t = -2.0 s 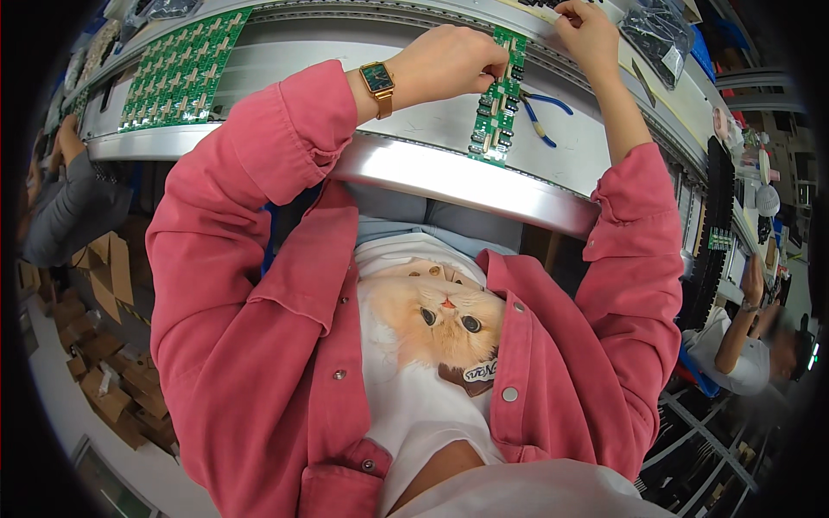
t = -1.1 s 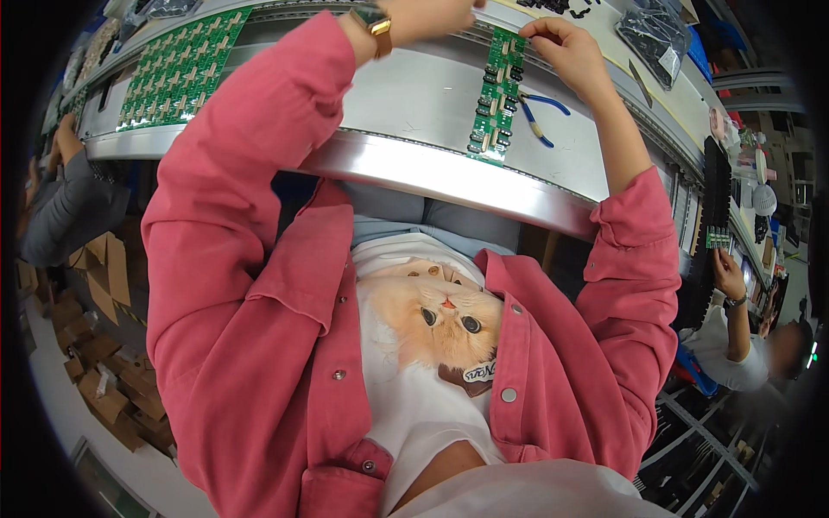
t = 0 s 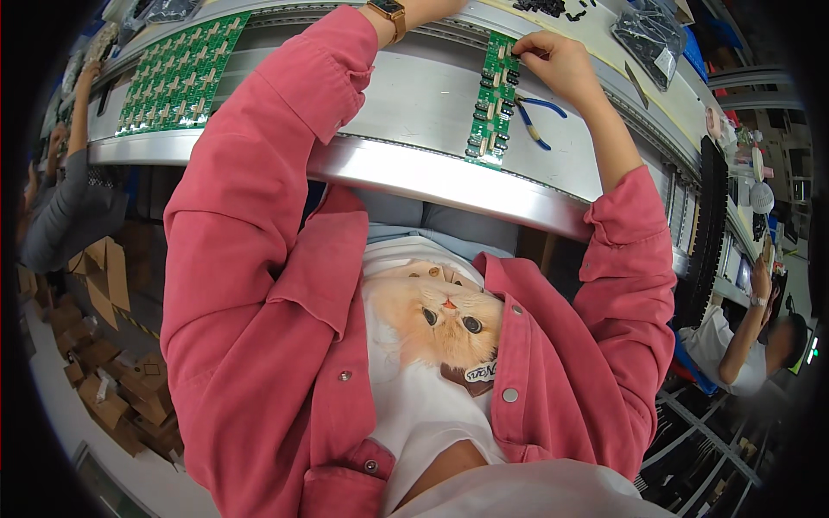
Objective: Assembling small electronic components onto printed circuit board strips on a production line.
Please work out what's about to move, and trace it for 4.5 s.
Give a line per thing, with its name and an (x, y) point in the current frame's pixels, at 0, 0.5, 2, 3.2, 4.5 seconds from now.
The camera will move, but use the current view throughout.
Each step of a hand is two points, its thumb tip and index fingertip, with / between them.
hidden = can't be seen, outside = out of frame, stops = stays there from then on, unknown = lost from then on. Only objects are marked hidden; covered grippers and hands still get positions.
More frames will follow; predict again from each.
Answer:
left hand: outside (476, 18)/(477, 17) (488, 36)/(483, 41) (489, 14)/(496, 12) (480, 50)/(482, 47)
right hand: (528, 57)/(516, 51) (546, 21)/(542, 11) (534, 35)/(525, 24) (525, 49)/(516, 45) (527, 144)/(519, 131)

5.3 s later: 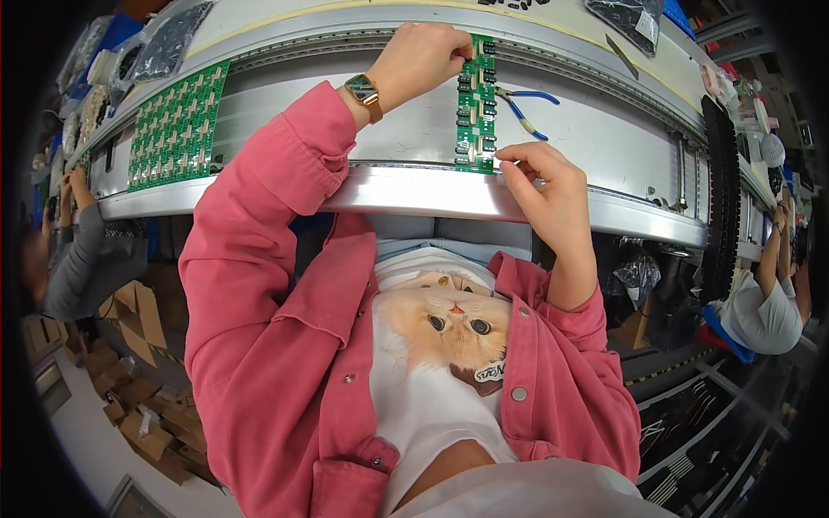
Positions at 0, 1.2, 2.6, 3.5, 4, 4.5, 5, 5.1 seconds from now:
green circuit board strip: (475, 106) (475, 106) (726, 215) stops
green circuit board strip: (206, 118) (206, 118) (206, 118) (206, 118) (206, 118) (213, 118) (222, 116) (233, 111)
left hand: (456, 57)/(459, 51) (388, 154)/(394, 134) (375, 153)/(378, 142) (366, 149)/(368, 138) (326, 152)/(322, 155) (317, 171)/(316, 175) (322, 177)/(323, 180) (324, 186)/(325, 188)
right hand: (508, 169)/(503, 159) (465, 95)/(500, 65) (733, 197)/(737, 214) (730, 141)/(748, 142) (342, 100)/(339, 91) (229, 109)/(237, 114) (241, 99)/(244, 105) (253, 94)/(256, 100)

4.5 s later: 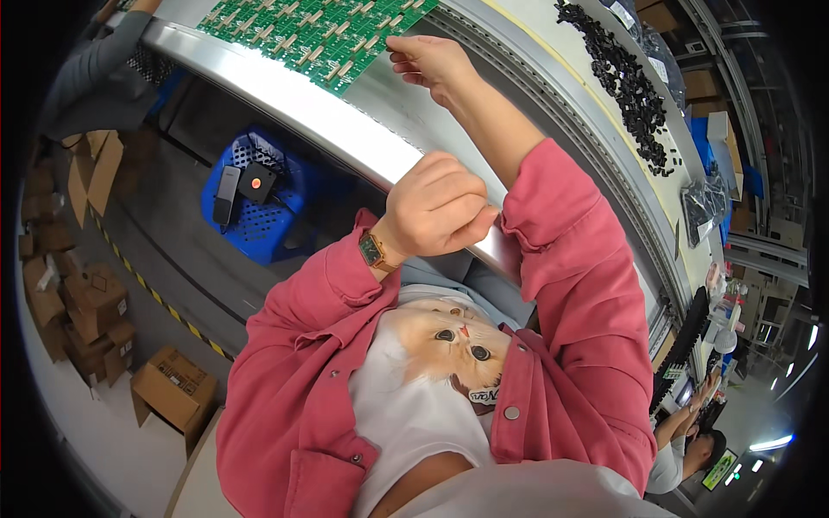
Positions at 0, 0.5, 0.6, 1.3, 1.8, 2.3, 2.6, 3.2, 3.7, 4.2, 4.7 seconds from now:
green circuit board strip: (372, 39) (394, 49) (418, 59) (589, 223) stops
left hand: (480, 202)/(479, 207) (484, 214)/(481, 215) (482, 223)/(475, 221) (477, 215)/(465, 206) (476, 208)/(466, 204) (478, 204)/(469, 203) (515, 210)/(516, 196) (634, 98)/(645, 86) (619, 92)/(623, 88) (605, 86)/(609, 89) (627, 143)/(634, 145)
right hand: (386, 43)/(383, 52) (414, 48)/(411, 56) (436, 58)/(431, 65) (588, 221)/(583, 228) (589, 220)/(584, 226) (589, 218)/(583, 224) (605, 217)/(597, 222) (648, 141)/(646, 129) (653, 145)/(651, 139) (605, 302)/(612, 299) (607, 318)/(614, 305)

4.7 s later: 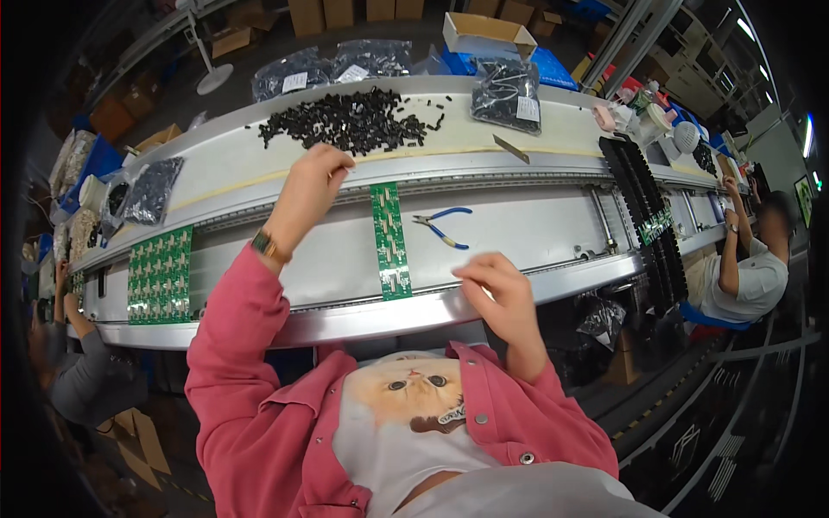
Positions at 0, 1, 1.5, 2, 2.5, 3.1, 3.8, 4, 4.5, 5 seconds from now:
small black capacitor: (350, 168) (359, 273) (370, 278) (367, 277) (371, 279) hidden hidden hidden hidden hidden
small black capacitor: hidden hidden hidden hidden hidden (460, 215) (424, 246) (419, 250) (400, 267) (401, 269)
left hand: (340, 171)/(346, 164) (357, 284)/(363, 269) (362, 285)/(368, 271) (367, 291)/(369, 276) (367, 287)/(370, 273) (378, 285)/(382, 276) (378, 290)/(382, 283) (374, 292)/(377, 283) (331, 156)/(334, 150) (333, 142)/(336, 144)
right hand: (467, 288)/(454, 275) (419, 274)/(409, 267) (420, 279)/(408, 274) (437, 251)/(422, 243) (428, 129)/(431, 122) (473, 214)/(462, 208) (437, 265)/(426, 254) (429, 267)/(418, 256) (415, 268)/(405, 264) (417, 266)/(407, 264)

